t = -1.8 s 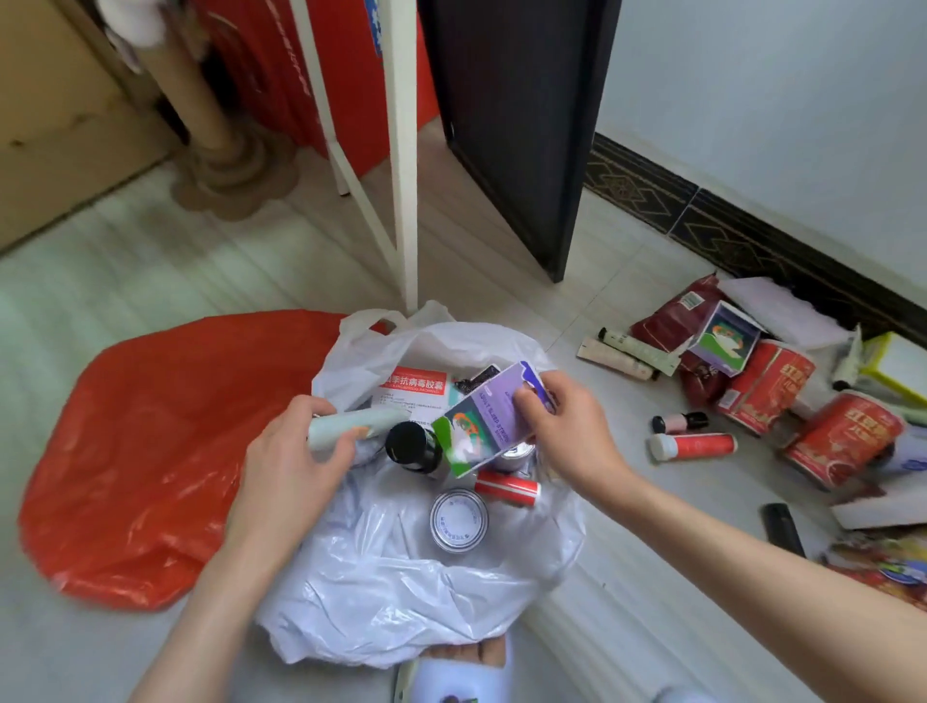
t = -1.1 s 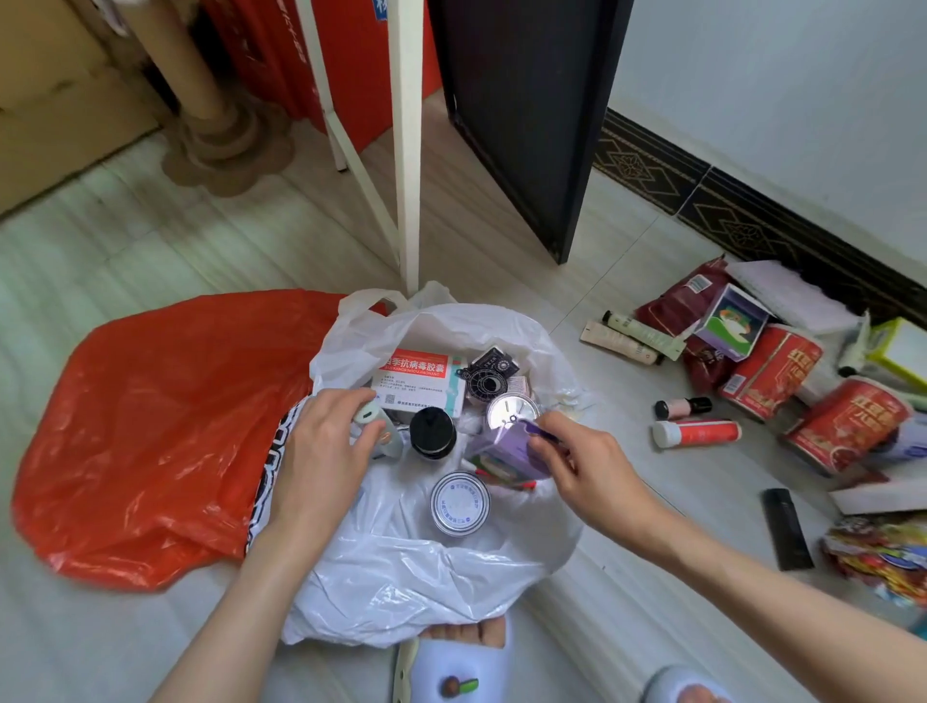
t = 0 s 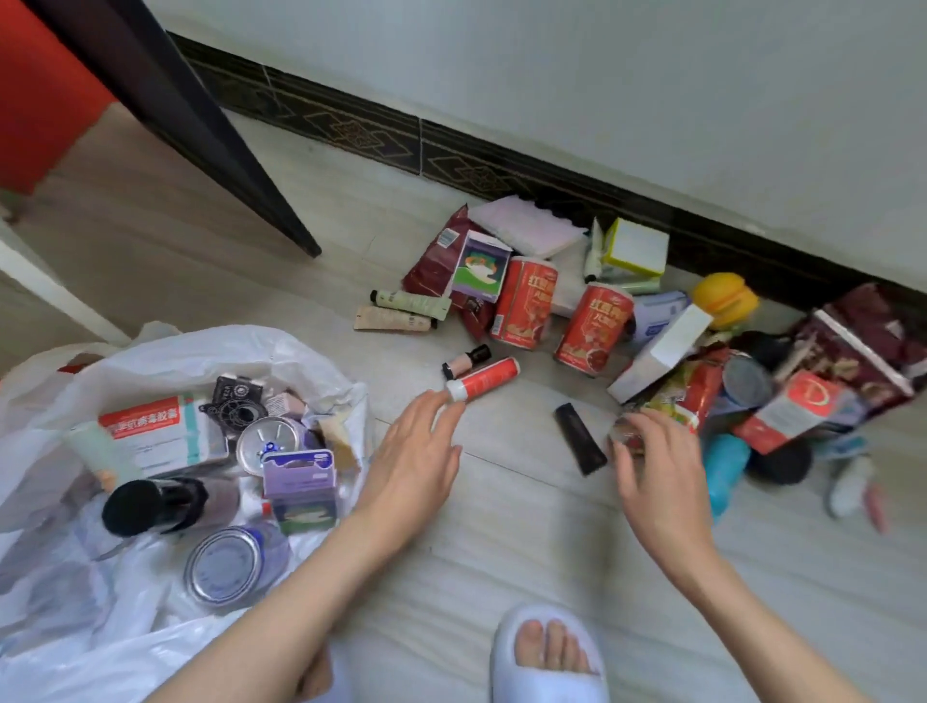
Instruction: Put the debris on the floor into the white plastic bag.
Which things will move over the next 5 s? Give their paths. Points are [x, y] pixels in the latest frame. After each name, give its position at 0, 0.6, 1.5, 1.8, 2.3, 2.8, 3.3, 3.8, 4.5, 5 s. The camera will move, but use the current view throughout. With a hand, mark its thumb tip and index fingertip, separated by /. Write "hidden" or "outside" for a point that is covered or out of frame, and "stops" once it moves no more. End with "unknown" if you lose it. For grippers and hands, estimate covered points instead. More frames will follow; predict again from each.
white plastic bag: [159, 536] [159, 536] [159, 536] [159, 536] [216, 585] [248, 565] [170, 495] stops
red tube with white cap: [484, 380] [496, 401] [165, 497] [54, 572] [49, 565] stops
colorful instant noodle packet: [681, 399] [687, 432] [440, 435] [219, 463] [83, 514] [88, 567] [111, 554] stops
small pink bottle with black cap: [466, 361] [466, 361] [466, 361] [466, 361] [466, 361] [466, 361] [466, 361] [466, 361] [447, 399] [162, 435]
black tube: [579, 438] [579, 438] [579, 438] [579, 438] [579, 438] [579, 438] [577, 431] [575, 425] [521, 442] [273, 477]
left hand: [453, 453]/[459, 405] [470, 422]/[472, 396] [127, 525]/[101, 472] [40, 618]/outside outside outside [236, 510]/[243, 436] [445, 436]/[454, 382] [434, 410]/[437, 408] [188, 437]/[180, 418]
right hand: [621, 449]/[628, 423] [708, 435]/[730, 441] [473, 436]/[471, 448] [172, 439]/[169, 449] [30, 508]/[42, 506] [57, 578]/[46, 536] [410, 443]/[407, 378] [573, 437]/[591, 409] [517, 450]/[523, 435] [263, 489]/[266, 448]

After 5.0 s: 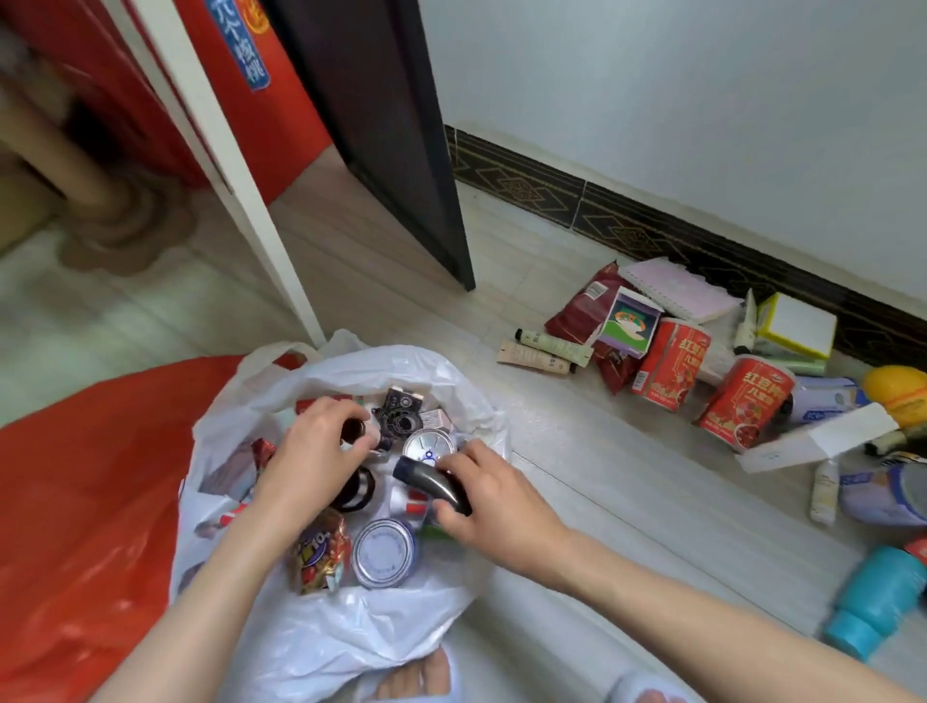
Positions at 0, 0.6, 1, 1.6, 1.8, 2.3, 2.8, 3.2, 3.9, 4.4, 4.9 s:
small pink bottle with black cap: [355, 429] hidden hidden hidden hidden hidden [387, 478] hidden hidden hidden hidden
black tube: [432, 484] [413, 497] stops
beige cream tube: [535, 359] [535, 359] [535, 359] [536, 369] [534, 390] [504, 377] [297, 431] hidden hidden hidden hidden
green cream tube with black cap: [553, 346] [553, 346] [553, 346] [539, 343] [539, 359] [550, 391] [420, 432] [380, 448] hidden hidden hidden
flat white box: [818, 438] [818, 438] [818, 438] [818, 438] [818, 438] [818, 438] [818, 438] [818, 438] [818, 438] [818, 438] [835, 453]
left hand: [371, 434]/[366, 417] [386, 434]/[385, 416] [498, 406]/[513, 370] [517, 362]/[520, 344] [519, 364]/[525, 360] [476, 395]/[474, 369] [290, 441]/[288, 421] [318, 430]/[322, 400] outside [876, 509]/[889, 431] [843, 448]/[824, 423]
right hand: [433, 494]/[434, 457] [458, 473]/[455, 449] [593, 419]/[590, 386] [574, 358]/[563, 348] [567, 377]/[563, 369] [559, 405]/[564, 423] [444, 428]/[436, 430] [422, 418]/[418, 403] outside outside outside

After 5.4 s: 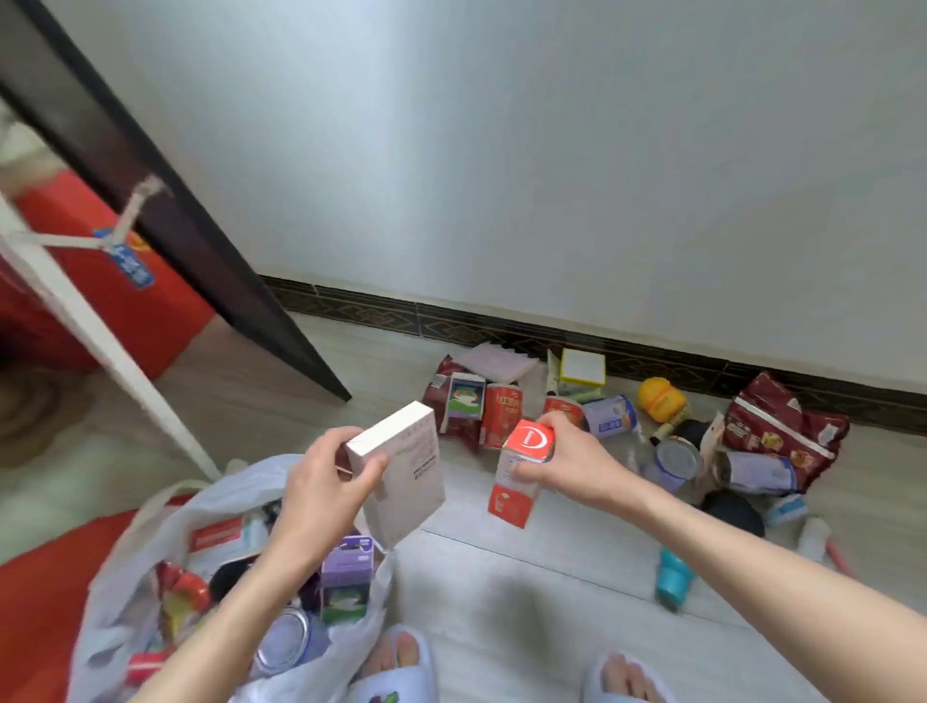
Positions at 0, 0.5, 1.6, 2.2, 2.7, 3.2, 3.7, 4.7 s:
flat white box: [398, 473] [178, 483] [182, 540] stops
red and white box with letter D: [521, 471] [282, 488] hidden [248, 533] stops
red porridge can: [563, 412] [563, 412] [563, 412] [563, 412] [557, 424] [553, 412] [338, 404] [130, 666]
teal bottle: [674, 577] [674, 577] [674, 577] [674, 577] [671, 552] [636, 505] [456, 425] [239, 642]
left hand: [383, 452]/[373, 431] [146, 489]/[129, 469] [314, 471]/[310, 419] [546, 499]/[569, 443] [568, 443]/[537, 405] [561, 437]/[540, 404] [348, 442]/[322, 396] [154, 684]/[87, 702]
right hand: [508, 471]/[528, 428] [259, 495]/[278, 463] [395, 467]/[401, 420] [694, 498]/[704, 481] [657, 538]/[684, 548] [625, 496]/[642, 488] [444, 422]/[459, 401] [209, 658]/[218, 620]

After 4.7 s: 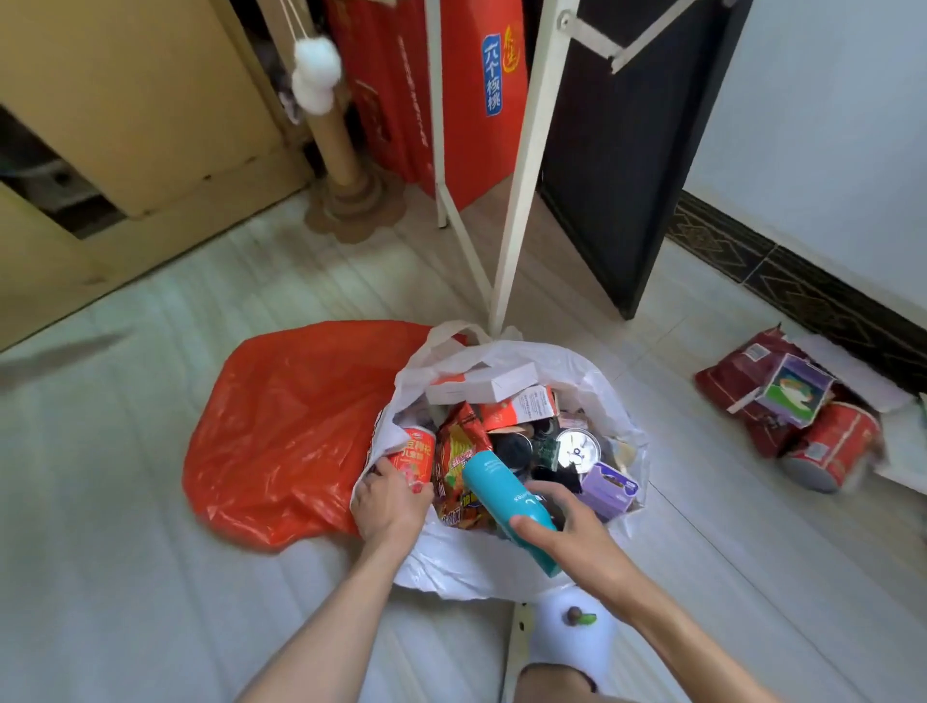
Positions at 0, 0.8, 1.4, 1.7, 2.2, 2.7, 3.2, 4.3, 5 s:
red porridge can: [413, 457] [406, 496] stops
teal bottle: [511, 507] [440, 448] [422, 434] stops
red porridge can: [831, 445] [831, 445] [831, 445] [831, 445] [831, 445] [831, 445] [831, 445] [845, 478] [741, 467]
purple and green box: [795, 390] [795, 390] [795, 390] [795, 390] [795, 390] [795, 390] [795, 390] [794, 385] [578, 392]
left hand: [426, 482]/[381, 462] [333, 493]/[339, 489] [349, 478]/[353, 480] [375, 555]/[364, 554] [349, 544]/[356, 546] [451, 516]/[441, 476] [703, 479]/[702, 436] [789, 408]/[781, 367] [571, 416]/[564, 386]
right hand: [508, 517]/[514, 485] [453, 462]/[458, 443] [474, 504]/[468, 474] [534, 598]/[532, 562] [568, 552]/[564, 555] [626, 522]/[618, 491] [839, 473]/[852, 457] [838, 489]/[844, 487] [745, 485]/[731, 477]

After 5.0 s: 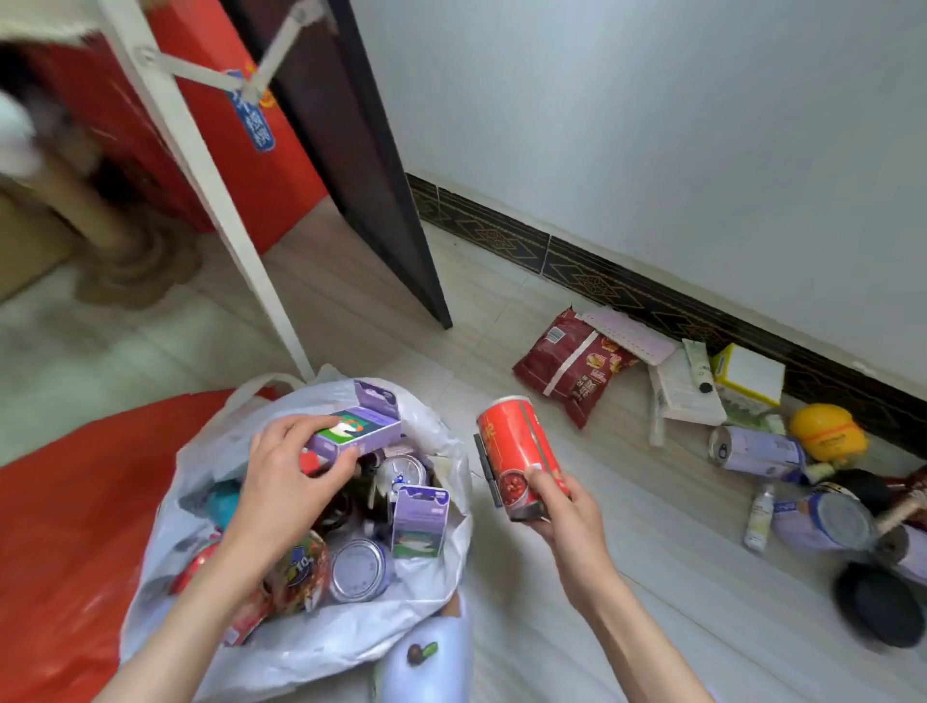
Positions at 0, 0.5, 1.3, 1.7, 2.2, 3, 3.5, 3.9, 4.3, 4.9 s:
white plastic bag: [304, 544] [304, 544] [304, 537] [304, 536] [312, 528] [320, 532] [314, 443] stops
red porridge can: [520, 457] [385, 526] [426, 540] [420, 560] [408, 556] [406, 585] stops
purple and green box: [355, 428] [202, 559] [235, 579] [235, 579] [235, 579] [235, 579] [235, 579] hidden hidden hidden
pink spiral notebook: [630, 333] [630, 333] [630, 333] [630, 333] [630, 333] [630, 333] [630, 333] [630, 333] [621, 330] [650, 319]
left hand: [354, 454]/[342, 424] [222, 580]/[182, 577] [383, 656]/[373, 628] [370, 645]/[369, 661] [380, 634]/[387, 640] [392, 645]/[391, 662] [482, 498]/[487, 456] [548, 398]/[551, 357] [584, 355]/[535, 334] [585, 361]/[564, 344]
right hand: [526, 473]/[521, 467] [385, 551]/[399, 516] [436, 540]/[446, 531] [418, 567]/[436, 516] [396, 576]/[404, 504] [407, 605]/[391, 541] [587, 463]/[592, 406] [674, 388]/[683, 362] [649, 392]/[646, 366] [686, 340]/[688, 334]

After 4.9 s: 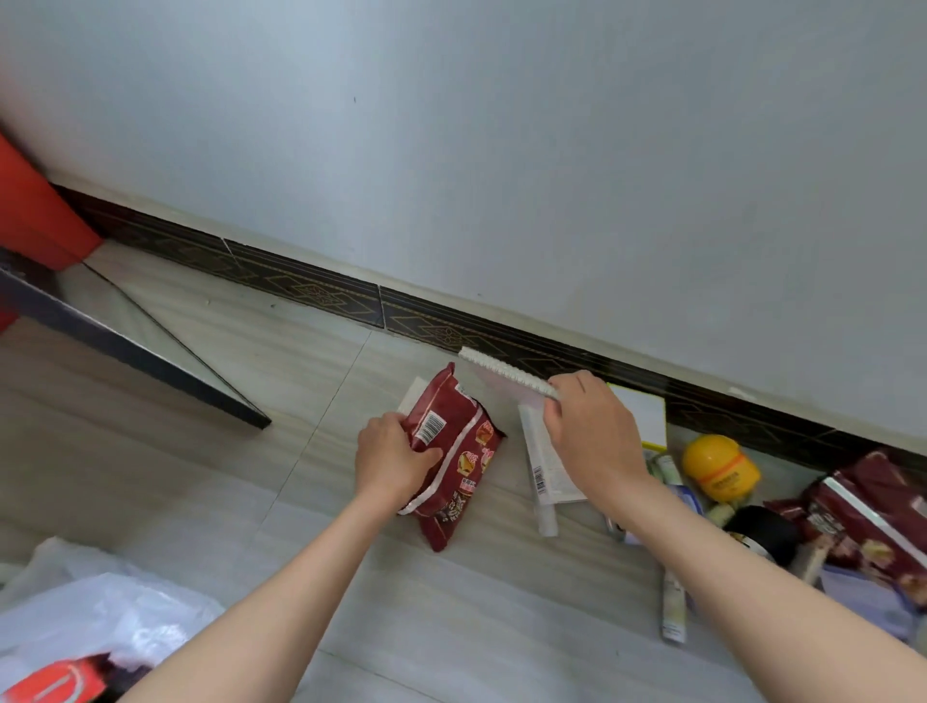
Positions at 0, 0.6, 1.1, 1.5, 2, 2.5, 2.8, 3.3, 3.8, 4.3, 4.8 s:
white plastic bag: [94, 616] [94, 616] [94, 616] [94, 616] [94, 616] [94, 616] outside outside stops
dark red snack bag: [450, 452] [396, 580] [210, 678] outside outside outside outside outside outside hidden hidden
pink spiral notebook: [507, 384] [503, 487] [433, 608] outside outside outside outside outside outside hidden hidden
colorful pink patterned notepad: [414, 396] [400, 478] [378, 604] [363, 594] [363, 594] [363, 594] [363, 594] [363, 594] [363, 594] [375, 578] [373, 575]
pale green tube with black cap: [582, 412] [582, 412] [582, 412] [582, 412] [582, 412] [582, 412] [582, 412] [582, 412] [582, 412] [586, 415] [570, 436]
left hand: [440, 449]/[413, 428] [372, 550]/[367, 545] [88, 625]/[46, 692] outside outside outside outside outside outside/[326, 650] [391, 651]/[373, 548] [391, 629]/[368, 536]
right hand: [551, 408]/[553, 400] [560, 493]/[568, 477] [479, 591]/[489, 530] outside outside outside outside outside [520, 581]/[528, 544] [571, 437]/[604, 438] [572, 467]/[583, 459]

